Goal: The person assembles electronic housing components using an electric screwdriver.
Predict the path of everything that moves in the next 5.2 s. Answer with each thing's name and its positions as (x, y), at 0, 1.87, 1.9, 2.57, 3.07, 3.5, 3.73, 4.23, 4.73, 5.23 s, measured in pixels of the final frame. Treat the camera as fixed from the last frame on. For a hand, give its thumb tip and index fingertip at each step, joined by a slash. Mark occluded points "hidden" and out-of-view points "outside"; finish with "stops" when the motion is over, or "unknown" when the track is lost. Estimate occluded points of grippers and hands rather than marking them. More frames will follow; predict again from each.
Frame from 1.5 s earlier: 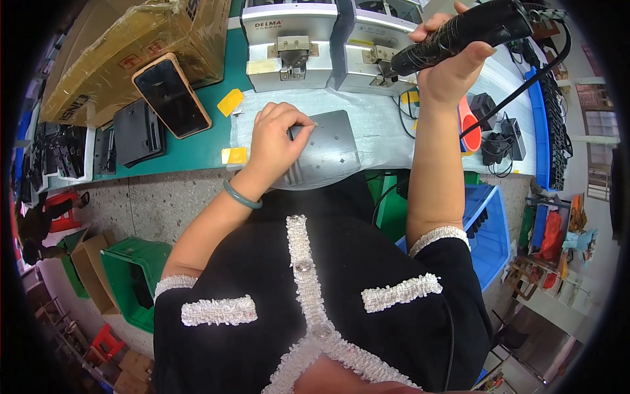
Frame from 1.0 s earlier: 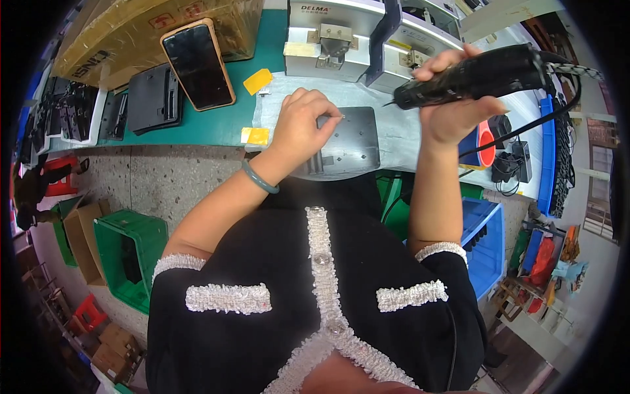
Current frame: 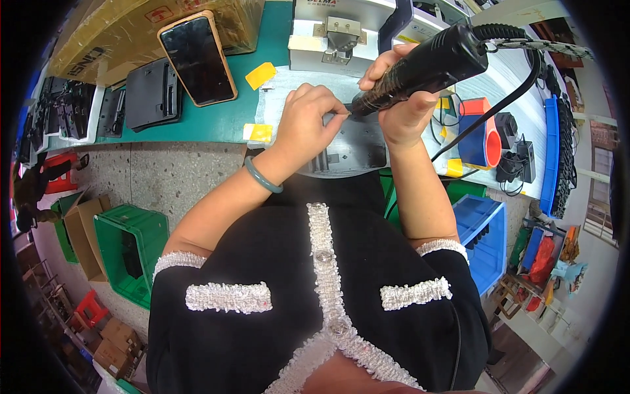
black electric screwdriver: (419, 71) (457, 74) (448, 72) (407, 65) (395, 72) (451, 4) outside outside (403, 2) (372, 41)
left hand: (341, 116)/(340, 115) (319, 123)/(318, 103) (320, 123)/(319, 103) (321, 124)/(320, 107) (312, 125)/(310, 108) (312, 123)/(309, 113) (314, 123)/(310, 114) (314, 123)/(310, 115) (316, 121)/(307, 93) (314, 122)/(307, 95)
right hand: (435, 112)/(394, 46) (495, 108)/(446, 41) (483, 107)/(437, 39) (421, 97)/(384, 40) (389, 126)/(363, 55) (509, 24)/outside outside outside (432, 19)/outside (400, 72)/(349, 18)

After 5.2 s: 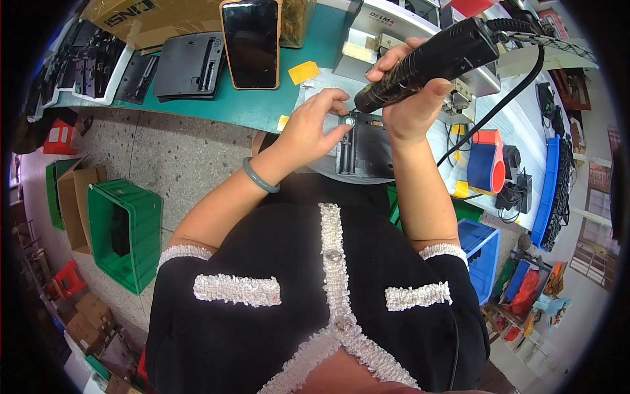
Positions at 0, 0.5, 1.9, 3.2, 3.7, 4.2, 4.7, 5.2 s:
black electric screwdriver: (426, 66) (441, 75) (428, 71) (476, 35) (463, 33) (460, 68) (433, 94) (426, 94)
left hand: (344, 127)/(343, 100) (351, 124)/(345, 110) (347, 127)/(346, 99) (348, 126)/(353, 117) stops
right hand: (450, 98)/(405, 41) (479, 113)/(422, 42) (450, 101)/(408, 46) (529, 67)/(481, 8) (503, 44)/outside (488, 101)/(446, 36) (465, 130)/(420, 63) (450, 136)/(405, 62)

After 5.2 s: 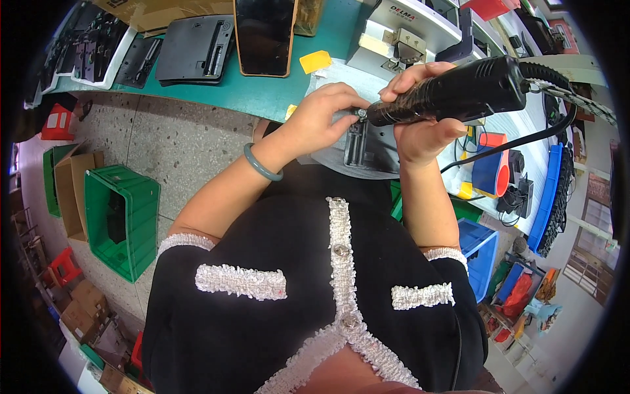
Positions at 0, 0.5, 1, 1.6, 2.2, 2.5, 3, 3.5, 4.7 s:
black electric screwdriver: (446, 95) (450, 93) (449, 94) (461, 100) (484, 125) (489, 134) (487, 132) (478, 127) (454, 100)
left hand: (354, 119)/(365, 108) (355, 123)/(359, 115) (358, 126)/(358, 118) (360, 128)/(363, 117) (358, 128)/(359, 122) (364, 142)/(366, 131) (367, 146)/(370, 134) (356, 133)/(369, 100) unknown
right hand: (469, 140)/(425, 60) (481, 136)/(434, 58) (477, 138)/(431, 61) (494, 145)/(449, 62) (522, 178)/(488, 89) (527, 197)/(500, 100) (526, 196)/(495, 97) (516, 187)/(483, 92) (487, 140)/(445, 65)

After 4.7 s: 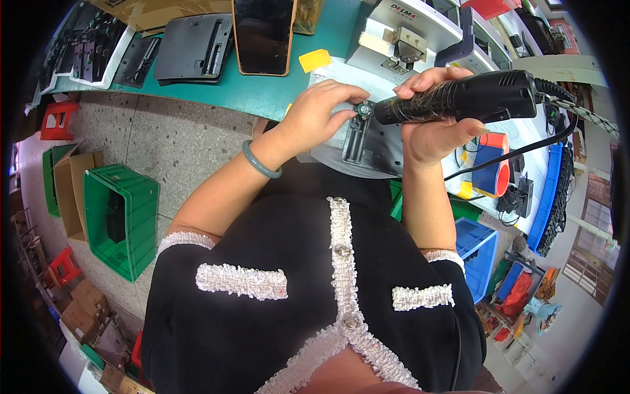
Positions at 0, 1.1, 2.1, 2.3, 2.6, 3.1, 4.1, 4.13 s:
black electric screwdriver: (455, 99) (449, 112) (448, 91) (459, 97) (472, 108) (489, 127) (463, 112) (463, 111)
right hand: (488, 140)/(446, 64) (475, 174)/(437, 72) (490, 135)/(435, 57) (505, 152)/(454, 61) (511, 161)/(470, 72) (530, 184)/(495, 90) (497, 156)/(458, 74) (496, 154)/(456, 73)

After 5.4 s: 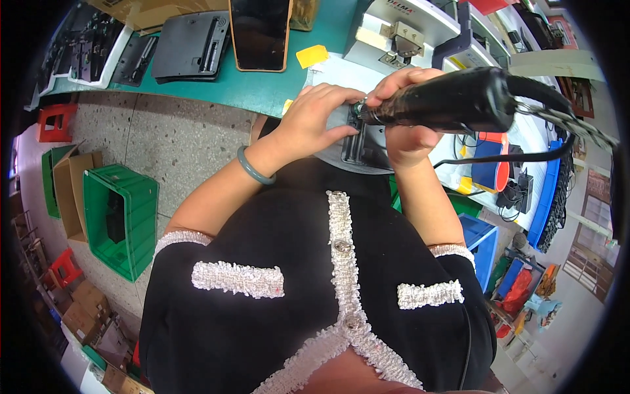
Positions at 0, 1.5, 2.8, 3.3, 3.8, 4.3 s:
black electric screwdriver: (437, 103) (498, 165) stops
black plastic housing plate: (375, 140) (232, 79) (187, 53) (198, 126) (364, 107) (364, 102)
stack of black plastic housing plates: (191, 47) (191, 47) (187, 62) (202, 119) (362, 112) (364, 107)
left hand: (352, 132)/(361, 98) (183, 98)/(177, 86) (177, 52)/(176, 62) (183, 122)/(189, 106) (346, 113)/(324, 99) (350, 110)/(314, 72)
right hand: (426, 152)/(413, 68) (264, 104)/(267, 92) (214, 70)/(241, 58) (246, 142)/(263, 90) (396, 129)/(390, 111) (403, 114)/(404, 103)

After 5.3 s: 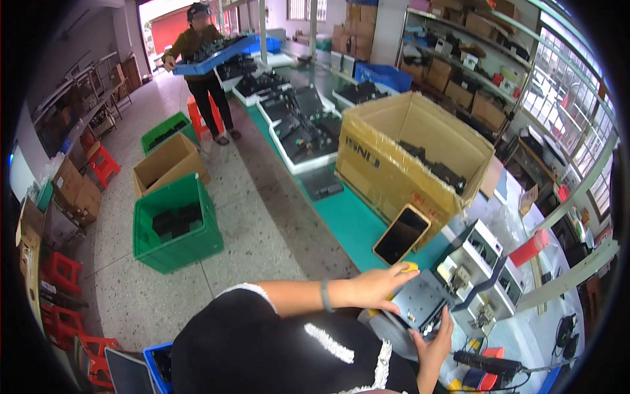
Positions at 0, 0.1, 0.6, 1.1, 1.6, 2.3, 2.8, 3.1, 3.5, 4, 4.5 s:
left hand: (394, 305)/(416, 261) (385, 232)/(390, 184) (261, 24)/outside (287, 90)/(291, 66) (383, 249)/(398, 226) (363, 213)/(369, 198) (364, 249)/(371, 238) (364, 251)/(371, 240) (367, 247)/(372, 236) (375, 218)/(382, 202) (398, 150)/(402, 145)
right hand: (409, 336)/(447, 309) (409, 338)/(446, 312) (410, 337)/(450, 310) (407, 340)/(448, 317) (409, 342)/(456, 316) (421, 343)/(458, 322) (425, 344)/(457, 324) stops

